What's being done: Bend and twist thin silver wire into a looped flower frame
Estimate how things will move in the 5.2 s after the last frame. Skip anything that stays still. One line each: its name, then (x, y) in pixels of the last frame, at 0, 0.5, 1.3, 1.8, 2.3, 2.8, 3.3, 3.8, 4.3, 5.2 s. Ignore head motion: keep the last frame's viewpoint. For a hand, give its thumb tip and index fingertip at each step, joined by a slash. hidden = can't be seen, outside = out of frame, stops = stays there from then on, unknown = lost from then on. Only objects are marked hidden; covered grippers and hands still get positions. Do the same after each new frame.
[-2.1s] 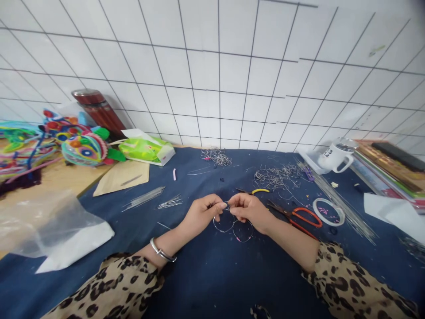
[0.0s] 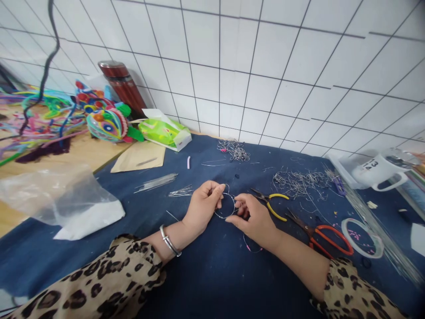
thin silver wire loop: (224, 206) (225, 204) (226, 202) (228, 200) (233, 200) (230, 198) (234, 198) stops
left hand: (224, 186)/(223, 193) (224, 187)/(222, 194) (224, 187)/(223, 193) (225, 187)/(227, 188) (232, 208)/(236, 204) (230, 206)/(233, 208) (233, 209)/(237, 210) (231, 207)/(235, 208) (229, 206)/(235, 208) (225, 206)/(233, 208)
right hand: (228, 220)/(234, 200) (232, 216)/(236, 200) (232, 216)/(229, 215) (235, 212)/(231, 213) (238, 209)/(235, 209) (244, 203)/(242, 195) (242, 204)/(241, 194) (244, 205)/(245, 197) (247, 200)/(244, 191) (240, 206)/(240, 195)

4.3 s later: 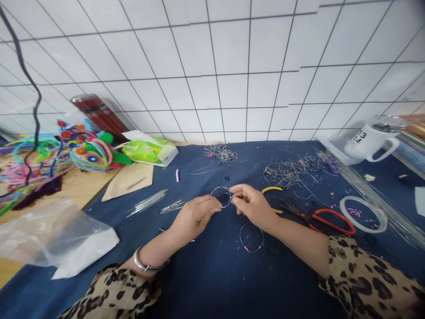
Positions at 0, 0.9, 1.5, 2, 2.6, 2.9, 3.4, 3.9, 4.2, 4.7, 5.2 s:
right hand: (235, 200)/(231, 191) (231, 207)/(229, 196) (231, 205)/(231, 200) (230, 209)/(231, 201) (229, 207)/(230, 201) (231, 205)/(232, 198) (230, 206)/(230, 198) (229, 208)/(232, 202) (229, 208)/(232, 203) (229, 209)/(230, 204) (228, 213)/(231, 208)

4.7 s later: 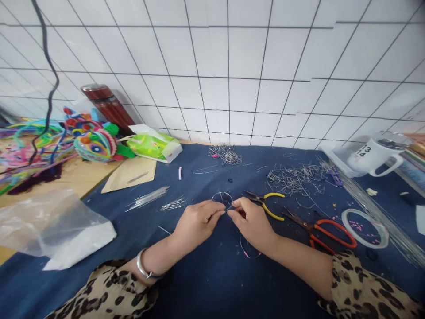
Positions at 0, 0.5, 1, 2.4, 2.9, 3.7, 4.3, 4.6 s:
thin silver wire loop: (222, 201) (223, 203) (223, 202) (225, 207) (224, 207) (228, 209) stops
left hand: (222, 211)/(227, 210) (221, 212)/(228, 211) (222, 211)/(227, 210) (221, 217)/(227, 217) (219, 215)/(224, 220) stops
right hand: (232, 212)/(232, 208) (230, 216)/(233, 212) (230, 214)/(232, 210) (232, 215)/(237, 219) (233, 217)/(235, 222) (231, 213)/(233, 207) stops

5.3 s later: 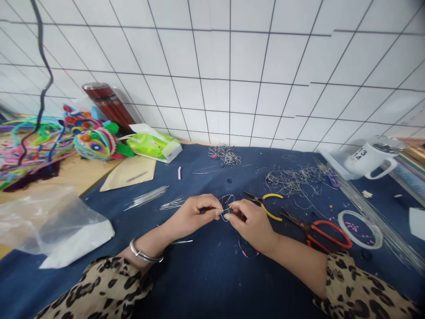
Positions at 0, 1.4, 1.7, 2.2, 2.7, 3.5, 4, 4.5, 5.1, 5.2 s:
left hand: (220, 211)/(222, 216) (212, 216)/(222, 218) (214, 217)/(222, 220) (213, 217)/(222, 220) (212, 220)/(220, 225) (212, 216)/(219, 219) (213, 211)/(218, 212) (212, 217)/(220, 222) (219, 217)/(224, 219) (218, 216)/(225, 216)
right hand: (229, 216)/(229, 209) (231, 209)/(232, 200) (228, 214)/(229, 203) (231, 212)/(232, 210) (232, 210)/(233, 204) (233, 211)/(233, 208) (233, 211)/(231, 209) (232, 209)/(230, 203) (232, 207)/(232, 208) (232, 207)/(232, 208)

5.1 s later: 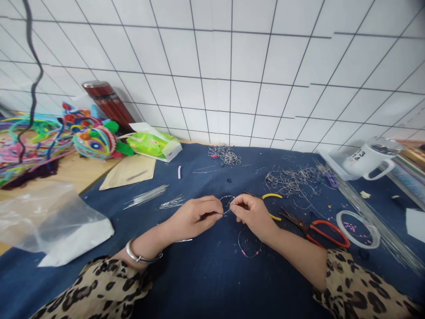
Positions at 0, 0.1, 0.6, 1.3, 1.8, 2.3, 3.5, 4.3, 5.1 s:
left hand: (219, 216)/(224, 218) (218, 215)/(225, 216) (220, 215)/(223, 216) (219, 213)/(220, 216) (218, 214)/(220, 217) (211, 211)/(215, 215) (206, 218)/(213, 227) (215, 219)/(223, 214) (216, 218)/(223, 224)
right hand: (232, 207)/(232, 208) (232, 206)/(232, 207) (234, 209)/(231, 213) (232, 214)/(228, 218) (232, 214)/(228, 218) (239, 205)/(237, 206) (234, 216)/(225, 202) (233, 212)/(226, 201) (231, 212)/(229, 204)

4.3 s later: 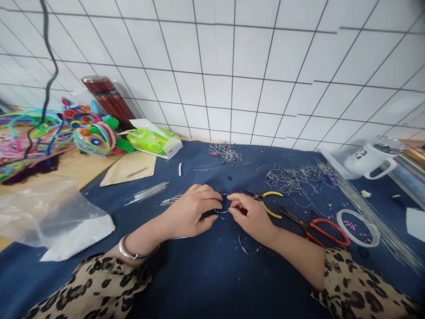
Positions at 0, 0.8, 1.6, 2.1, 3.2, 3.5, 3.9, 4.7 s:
thin silver wire loop: (224, 206) (224, 207) (225, 208) (224, 209) (226, 214) (226, 215) (225, 212) (227, 207)
left hand: (216, 216)/(224, 211) (217, 215)/(224, 221) (219, 215)/(224, 220) (218, 211)/(224, 214) (223, 216)/(230, 217) (223, 217)/(227, 218) (221, 216)/(224, 219) (218, 209)/(224, 209)

